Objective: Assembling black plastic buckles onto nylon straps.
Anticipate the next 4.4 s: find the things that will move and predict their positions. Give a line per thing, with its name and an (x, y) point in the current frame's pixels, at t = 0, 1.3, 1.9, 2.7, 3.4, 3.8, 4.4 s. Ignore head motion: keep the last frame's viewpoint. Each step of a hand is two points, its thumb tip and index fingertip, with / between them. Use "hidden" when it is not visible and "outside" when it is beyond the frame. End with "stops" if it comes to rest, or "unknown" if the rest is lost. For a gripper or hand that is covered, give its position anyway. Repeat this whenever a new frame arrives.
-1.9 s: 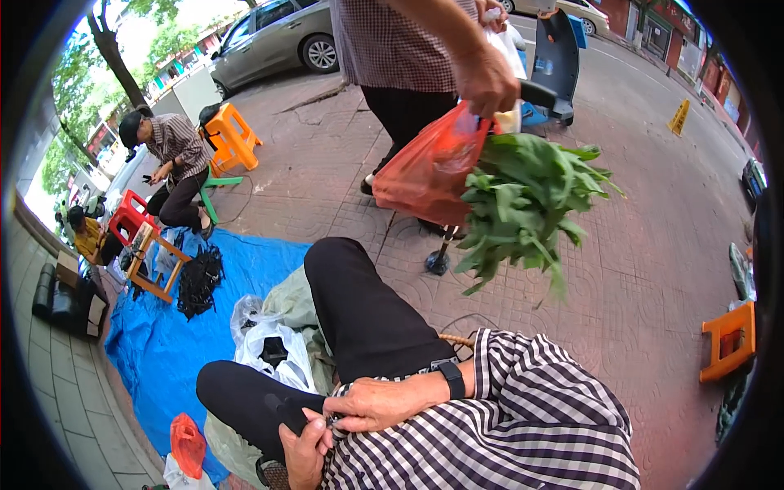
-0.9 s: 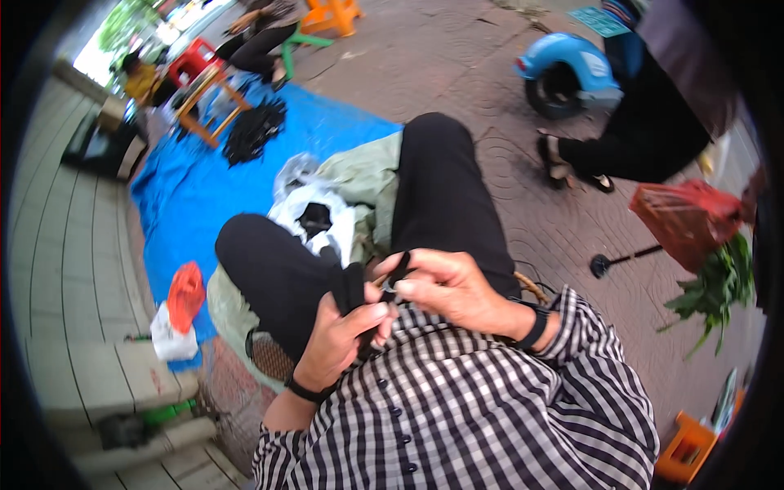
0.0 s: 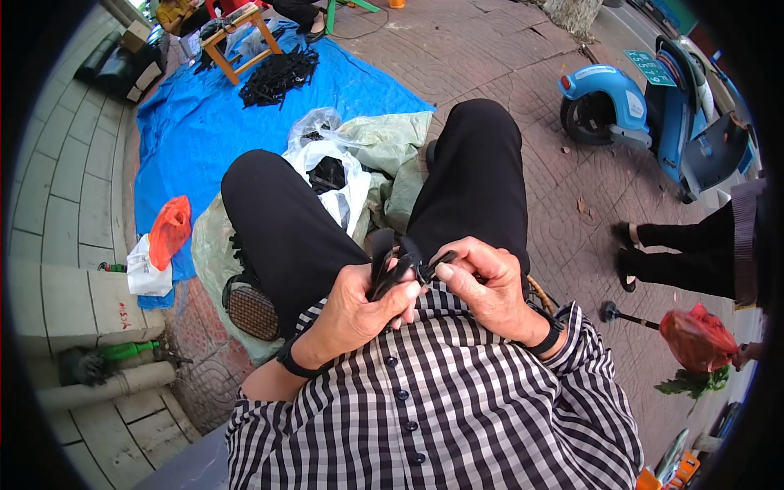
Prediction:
bunch of black nylon straps: (386, 262) (358, 248) (370, 254) (367, 265) (408, 281) (395, 285) (395, 305)
black nylon strap with buckle: (435, 265) (433, 267) (428, 289) (449, 298) (445, 312) (471, 311) (471, 310)
left hand: (419, 289)/(419, 292) (401, 270)/(411, 276) (404, 283)/(409, 292) (408, 298)/(414, 306) (429, 304)/(414, 325) (436, 308)/(432, 333) (436, 305)/(429, 333)
right hand: (441, 270)/(437, 261) (435, 303)/(438, 284) (430, 299)/(424, 277) (439, 317)/(441, 309) (437, 314)/(431, 292) (454, 334)/(451, 319) (444, 327)/(451, 302)

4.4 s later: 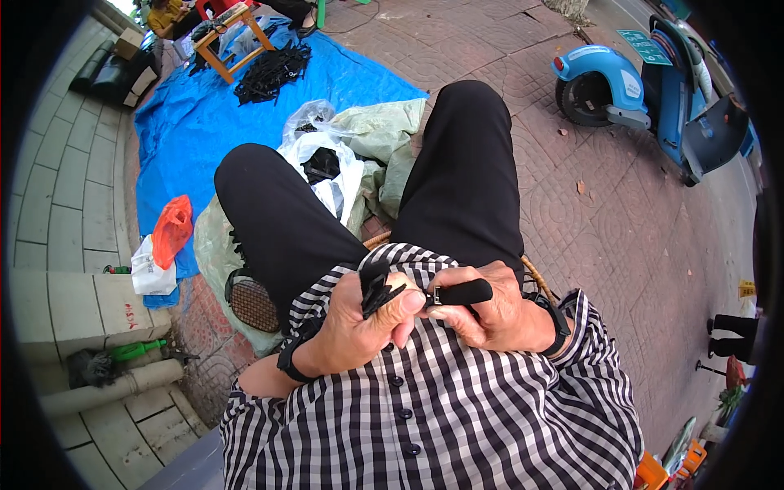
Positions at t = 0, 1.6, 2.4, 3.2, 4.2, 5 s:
bunch of black nylon straps: (377, 289) (382, 261) (383, 269) (376, 252) (367, 246) (373, 260)
left hand: (418, 289)/(415, 318) (429, 288)/(424, 334) (430, 293)/(423, 326) (418, 275)/(418, 306) (410, 271)/(412, 313) (421, 292)/(423, 315)
right hand: (431, 312)/(436, 286) (444, 320)/(443, 300) (442, 316)/(442, 294) (434, 304)/(436, 275) (441, 308)/(439, 287) (444, 311)/(442, 296)

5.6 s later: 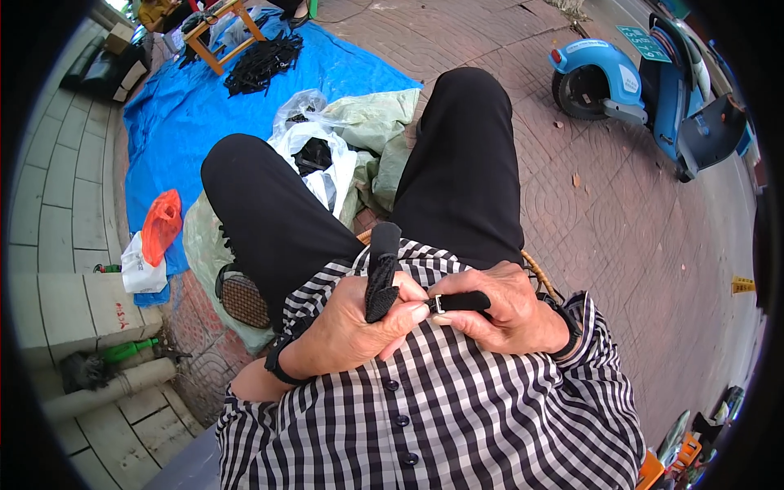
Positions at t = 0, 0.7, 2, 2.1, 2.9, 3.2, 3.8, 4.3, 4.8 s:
bunch of black nylon straps: (381, 274) (375, 280) (404, 337) (399, 331) (402, 304) (410, 317) (397, 283) (371, 262) (379, 265)
black nylon strap with buckle: (457, 301) (458, 304) (457, 325) (461, 323) (441, 308) (446, 313) (452, 306) (451, 299) (451, 299)
left hand: (424, 308)/(427, 313) (420, 311)/(420, 319) (432, 333)/(425, 320) (425, 341)/(420, 324) (422, 318)/(422, 316) (424, 320)/(423, 320) (422, 299)/(421, 308) stops
right hand: (440, 321)/(440, 295) (441, 326)/(440, 303) (443, 333)/(446, 310) (449, 335)/(441, 313) (439, 313)/(444, 302) (443, 320)/(447, 309) (439, 329)/(436, 289) (444, 312)/(442, 292) (444, 313)/(446, 292)

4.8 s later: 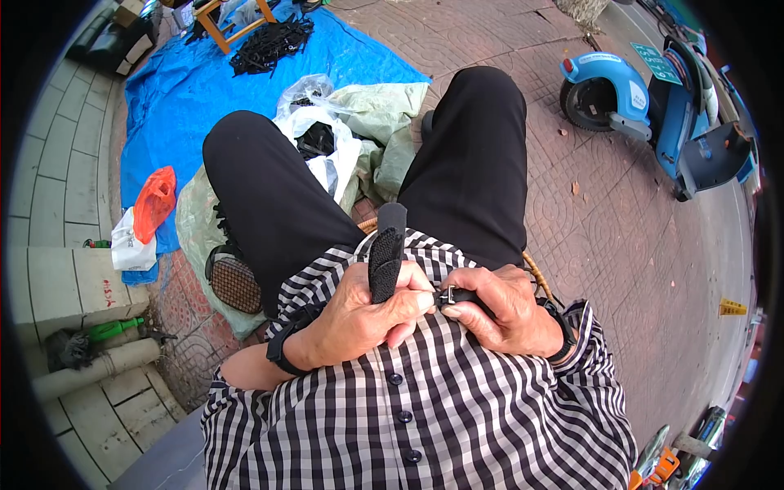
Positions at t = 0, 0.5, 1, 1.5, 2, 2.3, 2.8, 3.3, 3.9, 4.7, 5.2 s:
bunch of black nylon straps: (386, 255) (377, 243) (371, 241) (371, 238) (380, 247) (371, 239) (378, 242) (389, 247) (398, 245) stops
black nylon strap with buckle: (457, 295) (457, 292) (457, 293) (452, 292) (449, 290) (450, 287) (450, 284) (448, 284) (448, 284) (460, 281) (443, 279)
left hand: (428, 294)/(426, 311) (426, 289)/(426, 310) (421, 284)/(423, 308) (416, 278)/(420, 300) (421, 293)/(426, 299) (414, 285)/(420, 299) (422, 284)/(421, 295) (427, 282)/(427, 294) (431, 279)/(431, 291) (431, 284)/(431, 293) (432, 277)/(432, 290)
right hand: (448, 309)/(451, 287) (448, 308)/(447, 288) (451, 306)/(448, 288) (449, 306)/(448, 283) (447, 305)/(447, 281) (450, 301)/(449, 276) (449, 301)/(447, 272) (448, 296)/(445, 267) (452, 290)/(448, 265) (452, 296)/(447, 272) (450, 289)/(446, 261)

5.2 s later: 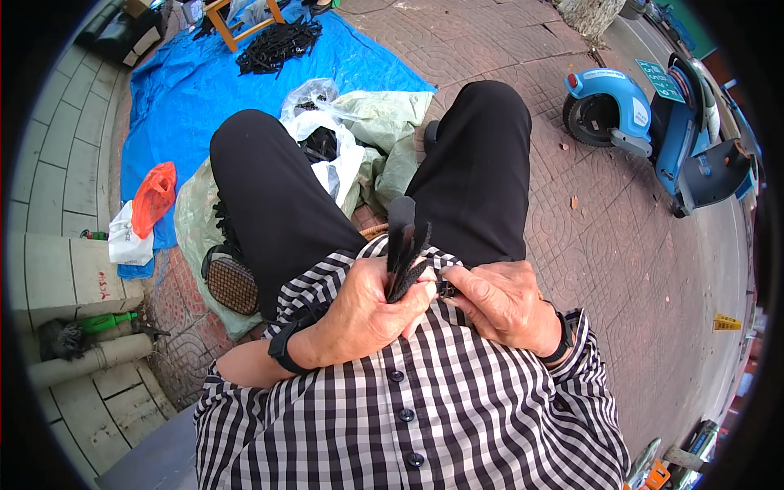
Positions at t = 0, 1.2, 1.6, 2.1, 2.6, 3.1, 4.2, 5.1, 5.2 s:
bunch of black nylon straps: (403, 252) (421, 289) (411, 282) (402, 312) (406, 294) (390, 271) (393, 269) (410, 291) (414, 293)
black nylon strap with buckle: (446, 288) (478, 297) (466, 293) (458, 301) (460, 290) (453, 288) (442, 299) (455, 302) (457, 306)
left hand: (436, 286)/(435, 298) (429, 295)/(421, 295) (427, 296)/(424, 298) (421, 320)/(415, 325) (420, 302)/(423, 303) (419, 293)/(416, 295) (429, 298)/(430, 307) (427, 307)/(421, 312) (428, 306)/(420, 311)
right hand: (451, 298)/(450, 271) (459, 303)/(447, 291) (451, 301)/(451, 291) (444, 314)/(449, 304) (445, 301)/(444, 295) (469, 294)/(458, 278) (446, 307)/(445, 279) (443, 312)/(444, 289) (442, 313)/(444, 290)

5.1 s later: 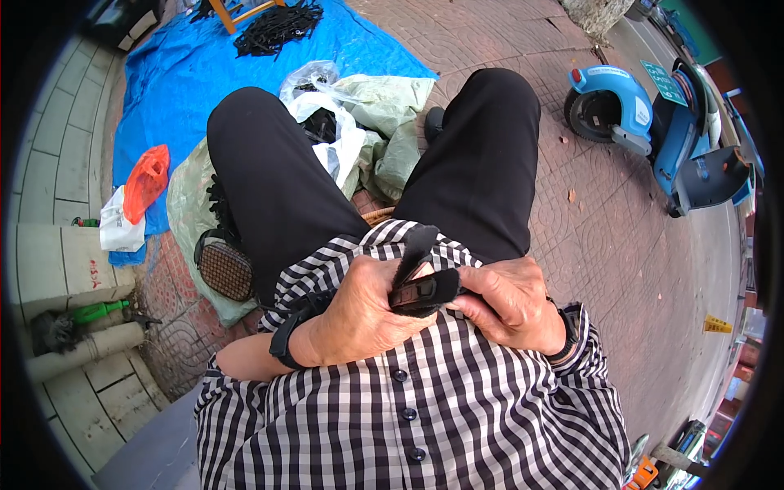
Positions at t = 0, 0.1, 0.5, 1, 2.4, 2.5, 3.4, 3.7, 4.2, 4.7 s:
bunch of black nylon straps: (418, 279) (422, 282) (418, 297) (414, 333) (394, 300) (394, 299) (397, 306) (396, 305) (405, 308) (409, 336)
black nylon strap with buckle: (464, 292) (467, 295) (475, 293) (467, 294) (462, 308) (463, 307) (470, 312) (471, 316) (459, 312) (455, 322)
left hand: (435, 297)/(429, 301) (436, 295)/(428, 301) (428, 296)/(423, 302) (426, 307)/(432, 305) (424, 318)/(425, 303) (424, 318)/(425, 304) (423, 312)/(427, 311) (427, 305)/(425, 306) (425, 308)/(423, 309) (414, 311)/(411, 320)
right hand: (452, 301)/(455, 278) (451, 303)/(454, 279) (461, 303)/(453, 289) (458, 302)/(458, 293) (462, 297)/(456, 283) (463, 299)/(456, 285) (444, 306)/(442, 299) (464, 320)/(450, 301) (454, 314)/(450, 304) (449, 316)/(455, 310)

